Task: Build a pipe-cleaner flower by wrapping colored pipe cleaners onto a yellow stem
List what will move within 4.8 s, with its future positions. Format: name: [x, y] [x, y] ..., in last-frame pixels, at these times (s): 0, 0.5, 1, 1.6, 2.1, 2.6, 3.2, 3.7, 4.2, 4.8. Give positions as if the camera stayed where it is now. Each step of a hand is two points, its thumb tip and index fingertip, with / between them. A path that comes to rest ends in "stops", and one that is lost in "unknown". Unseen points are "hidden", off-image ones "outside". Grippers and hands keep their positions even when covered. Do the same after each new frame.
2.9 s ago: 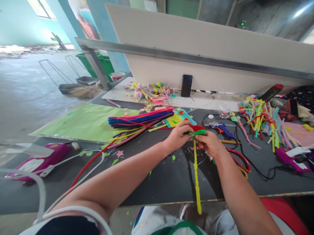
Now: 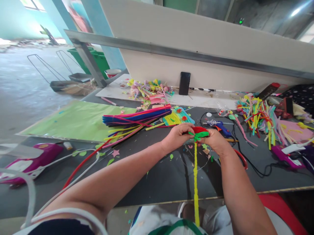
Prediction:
red and green pipe-cleaner flower with yellow stem: [196, 163] [193, 161] [194, 159] [196, 159] [192, 160] [192, 158] [191, 160] [183, 136] [203, 123] [191, 140]
left hand: [194, 136]/[194, 136] [193, 136]/[194, 137] [192, 134]/[194, 135] [195, 133]/[194, 134] [194, 133]/[194, 134] [193, 136]/[194, 135] [192, 137]/[194, 137] [190, 126]/[189, 127] [208, 118]/[206, 125] [197, 129]/[199, 124]
right hand: [196, 140]/[194, 137] [195, 141]/[194, 137] [194, 138]/[193, 135] [197, 135]/[196, 132] [193, 138]/[194, 139] [194, 136]/[193, 135] [199, 129]/[194, 131] [199, 127]/[197, 125] [216, 125]/[214, 120] [207, 124]/[206, 122]

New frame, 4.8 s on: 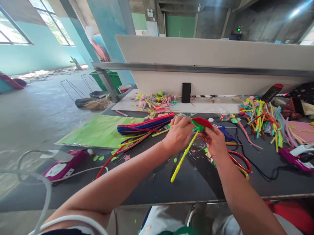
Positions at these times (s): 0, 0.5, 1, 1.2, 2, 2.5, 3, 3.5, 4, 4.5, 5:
red and green pipe-cleaner flower with yellow stem: [191, 143] [189, 142] [190, 143] [190, 148] [192, 155] [193, 153] [191, 148] [194, 152] [195, 152] stops
left hand: [195, 133]/[197, 129] [193, 132]/[192, 133] unknown
right hand: [205, 128]/[205, 126] [199, 130]/[199, 129] [202, 130]/[201, 128] [201, 130]/[199, 128] [197, 133]/[196, 132] [196, 133]/[195, 131] [193, 136]/[193, 136] [191, 139]/[192, 140] [192, 139]/[193, 141] [191, 140]/[193, 143] [202, 129]/[201, 136]

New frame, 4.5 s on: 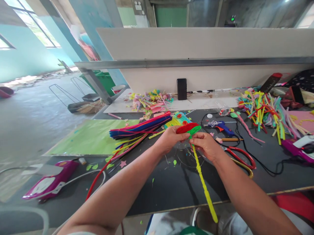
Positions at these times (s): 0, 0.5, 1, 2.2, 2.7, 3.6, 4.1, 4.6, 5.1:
red and green pipe-cleaner flower with yellow stem: [196, 157] [194, 157] [193, 156] [193, 143] [194, 141] [199, 140] [192, 131] stops
left hand: [191, 135]/[187, 136] [191, 134]/[190, 133] [185, 129]/[181, 134] [195, 143]/[194, 144] [194, 143]/[195, 143] [197, 147]/[197, 150] [191, 138]/[192, 140] [192, 137]/[192, 140] [192, 136]/[192, 138]
right hand: [189, 141]/[192, 144] [200, 128]/[201, 136] [201, 129]/[203, 136] [210, 124]/[206, 124] [210, 123]/[208, 122] [214, 122]/[212, 120] [218, 118]/[210, 119] [213, 121]/[209, 128] [214, 124]/[211, 122]

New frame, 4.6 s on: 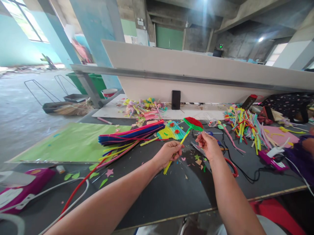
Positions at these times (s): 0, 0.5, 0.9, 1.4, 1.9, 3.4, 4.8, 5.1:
red and green pipe-cleaner flower with yellow stem: [184, 139] [182, 138] [192, 142] [194, 145] [187, 141] [190, 144] stops
left hand: [183, 145]/[183, 148] [184, 144]/[183, 146] [191, 150]/[190, 155] [194, 152]/[192, 159] [188, 146]/[189, 149] [192, 152]/[192, 153] [190, 151]/[192, 154] [189, 150]/[190, 153]
right hand: [202, 131]/[199, 137] [203, 134]/[201, 132] [200, 133]/[193, 133] [198, 134]/[193, 135] [214, 129]/[213, 127] [195, 136]/[199, 131] [209, 132]/[207, 128] [208, 131]/[207, 127]

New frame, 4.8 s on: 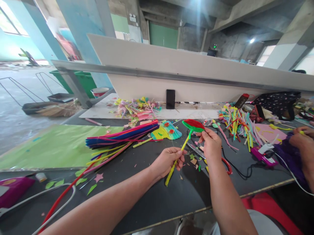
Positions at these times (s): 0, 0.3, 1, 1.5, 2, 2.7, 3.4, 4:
red and green pipe-cleaner flower with yellow stem: [185, 144] [183, 143] [176, 137] [177, 138] [198, 144] [178, 150] [173, 155] [178, 162]
left hand: [185, 152]/[186, 154] [183, 150]/[185, 153] [178, 144]/[179, 145] [179, 145]/[182, 147] [162, 133]/[171, 145] [166, 136]/[170, 138] [169, 139]/[168, 143] [172, 141]/[174, 142]
right hand: [203, 131]/[202, 127] [203, 131]/[201, 127] [192, 133]/[190, 138] [182, 140]/[178, 137] [196, 142]/[197, 151] [175, 146]/[174, 150] [171, 151]/[169, 155] [188, 138]/[187, 140]

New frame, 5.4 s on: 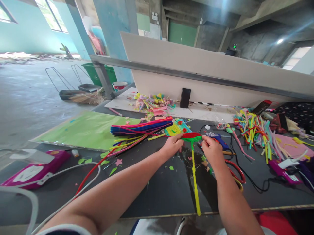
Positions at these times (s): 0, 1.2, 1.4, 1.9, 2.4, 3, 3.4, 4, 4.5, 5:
red and green pipe-cleaner flower with yellow stem: [193, 163] [189, 168] [189, 165] [189, 163] [196, 157] [196, 162] [199, 163] [206, 163] [210, 152] [214, 147]
left hand: [185, 142]/[188, 140] [186, 136]/[188, 138] [184, 134]/[187, 137] [182, 132]/[187, 136] [185, 141]/[185, 138] [187, 141]/[188, 137] [189, 142]/[190, 138] [189, 142]/[190, 143] [187, 139]/[190, 139] [200, 158]/[203, 163]
right hand: [205, 142]/[201, 137] [200, 141]/[197, 137] [200, 140]/[197, 142] [198, 143]/[198, 143] [205, 139]/[204, 139] [201, 140]/[196, 142] [198, 143]/[194, 143] [201, 141]/[200, 145] [212, 137]/[212, 138] [222, 135]/[219, 134]

